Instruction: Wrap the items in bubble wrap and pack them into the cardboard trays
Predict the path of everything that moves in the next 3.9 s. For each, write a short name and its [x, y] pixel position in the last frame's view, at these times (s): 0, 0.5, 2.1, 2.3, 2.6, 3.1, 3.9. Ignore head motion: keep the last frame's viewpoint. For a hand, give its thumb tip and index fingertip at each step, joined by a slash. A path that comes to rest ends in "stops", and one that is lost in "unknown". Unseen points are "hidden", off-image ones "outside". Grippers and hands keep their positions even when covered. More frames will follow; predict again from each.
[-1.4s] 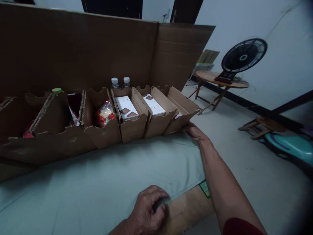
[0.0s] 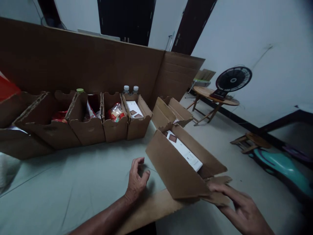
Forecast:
cardboard tray with white box: [185, 161] [185, 169] [153, 137] [147, 137] stops
bubble wrap strip: outside outside outside outside outside [34, 175] [48, 169]
left hand: [146, 171]/[144, 159] [150, 176]/[150, 159] [100, 210]/[109, 198] [61, 211]/[70, 196] [2, 182]/outside [38, 193]/[39, 184] [69, 226]/[76, 216]
right hand: [213, 195]/[207, 188] [194, 188]/[193, 179] [160, 155]/[162, 153] [159, 167]/[161, 162] unknown

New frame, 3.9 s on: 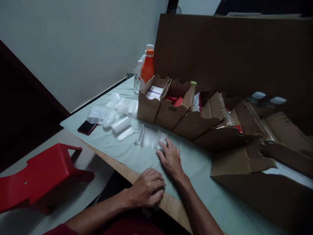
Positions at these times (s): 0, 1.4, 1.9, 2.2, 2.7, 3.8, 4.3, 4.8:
bubble wrap strip: [151, 138] [119, 139] [166, 184] [183, 194] [195, 191] [189, 189] [178, 192] [171, 176]
left hand: [163, 191]/[168, 189] [112, 136]/[120, 137] [161, 178]/[166, 151] [152, 172]/[153, 169] [147, 158]/[152, 150] [157, 171]/[161, 159] [148, 161]/[149, 158] [145, 183]/[151, 168]
right hand: [158, 150]/[158, 143] [135, 142]/[135, 126] [169, 173]/[167, 176] [209, 193]/[203, 196] [234, 197]/[231, 193] [236, 219]/[235, 205] [222, 210]/[218, 206] [202, 147]/[202, 138]

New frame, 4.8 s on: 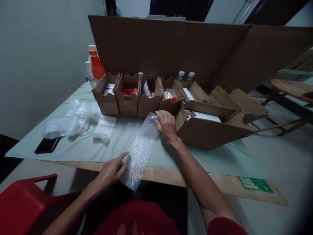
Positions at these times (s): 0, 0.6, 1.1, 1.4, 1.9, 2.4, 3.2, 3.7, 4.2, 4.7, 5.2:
bubble wrap strip: [142, 150] [143, 154] [146, 144] [147, 144] [146, 143] [146, 145] [145, 143] [145, 143] [146, 141] stops
left hand: [123, 166]/[127, 153] [132, 169]/[134, 164] [134, 161]/[136, 162] [133, 159]/[134, 154] [134, 156]/[131, 164] [135, 156]/[129, 164] [130, 155]/[132, 152] [129, 165]/[138, 155] [134, 158]/[137, 157] [135, 156]/[137, 150] [135, 151]/[137, 147]
right hand: [157, 120]/[155, 114] [153, 186]/[145, 165] [148, 166]/[145, 163] [149, 164]/[149, 155] [149, 163]/[149, 154] [151, 165]/[150, 156] [146, 167]/[142, 165] [148, 164]/[145, 163] [147, 162]/[145, 159] [151, 161]/[148, 156] [156, 159]/[156, 152]

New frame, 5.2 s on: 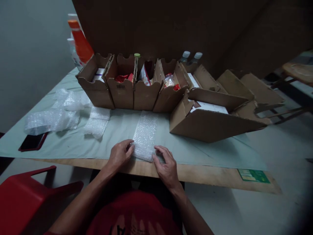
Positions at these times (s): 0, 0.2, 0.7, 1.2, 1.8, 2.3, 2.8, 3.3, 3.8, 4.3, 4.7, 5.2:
left hand: [132, 146]/[134, 141] [131, 145]/[133, 141] [131, 153]/[138, 145] [135, 140]/[137, 131] [137, 145]/[140, 135] [138, 135]/[139, 129] [136, 146]/[140, 136] [139, 139]/[139, 132] [139, 135]/[138, 130] [137, 140]/[135, 131] [140, 146]/[133, 126] [138, 141]/[135, 127]
right hand: [154, 155]/[154, 147] [148, 161]/[147, 152] [150, 151]/[146, 149] [148, 151]/[146, 142] [152, 143]/[149, 137] [147, 146]/[147, 137] [151, 145]/[147, 141] [153, 141]/[151, 137] [151, 139]/[150, 132] [150, 139]/[148, 132] [151, 147]/[147, 143] [147, 139]/[145, 132]

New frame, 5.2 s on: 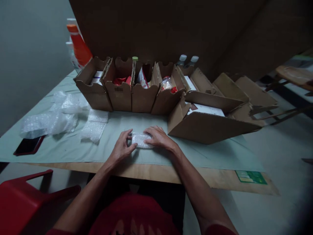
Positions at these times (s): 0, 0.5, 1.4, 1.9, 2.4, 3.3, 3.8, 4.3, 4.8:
cardboard tray with white box: [208, 119] [208, 119] [208, 119] [208, 119] [212, 123] [212, 123] [207, 122] [200, 122] [182, 126]
bubble wrap strip: [141, 140] [142, 148] [148, 150] [234, 126] [253, 115] [248, 118] [248, 118] [248, 118] hidden
left hand: [136, 143]/[133, 130] [138, 151]/[136, 134] [149, 153]/[149, 148] [178, 138]/[176, 120] [195, 120]/[205, 110] [189, 125]/[190, 104] [189, 126]/[188, 107] [192, 128]/[184, 111] [173, 138]/[164, 127]
right hand: [145, 141]/[143, 135] [147, 154]/[142, 138] [154, 148]/[156, 139] [238, 131]/[237, 127] [259, 118]/[261, 119] [266, 112]/[253, 116] [264, 111]/[262, 123] [225, 139]/[224, 131] [216, 148]/[215, 142]

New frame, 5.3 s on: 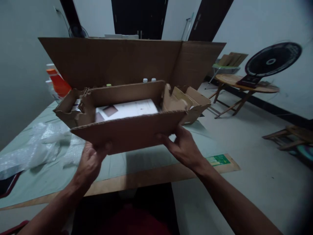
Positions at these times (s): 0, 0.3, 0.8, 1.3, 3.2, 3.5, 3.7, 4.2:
cardboard tray with white box: [131, 119] [171, 102] [156, 108] [142, 129] [187, 121] [183, 115] [180, 110] [179, 106]
left hand: [113, 136]/[108, 123] [142, 118]/[131, 99] [133, 124]/[120, 108] [132, 139]/[125, 131] [164, 141]/[165, 133] [164, 141]/[165, 134] [164, 141]/[166, 135] [164, 142]/[167, 136]
right hand: [158, 131]/[160, 125] [180, 117]/[184, 113] [167, 120]/[170, 116] [162, 137]/[163, 131] [185, 134]/[215, 131] unknown

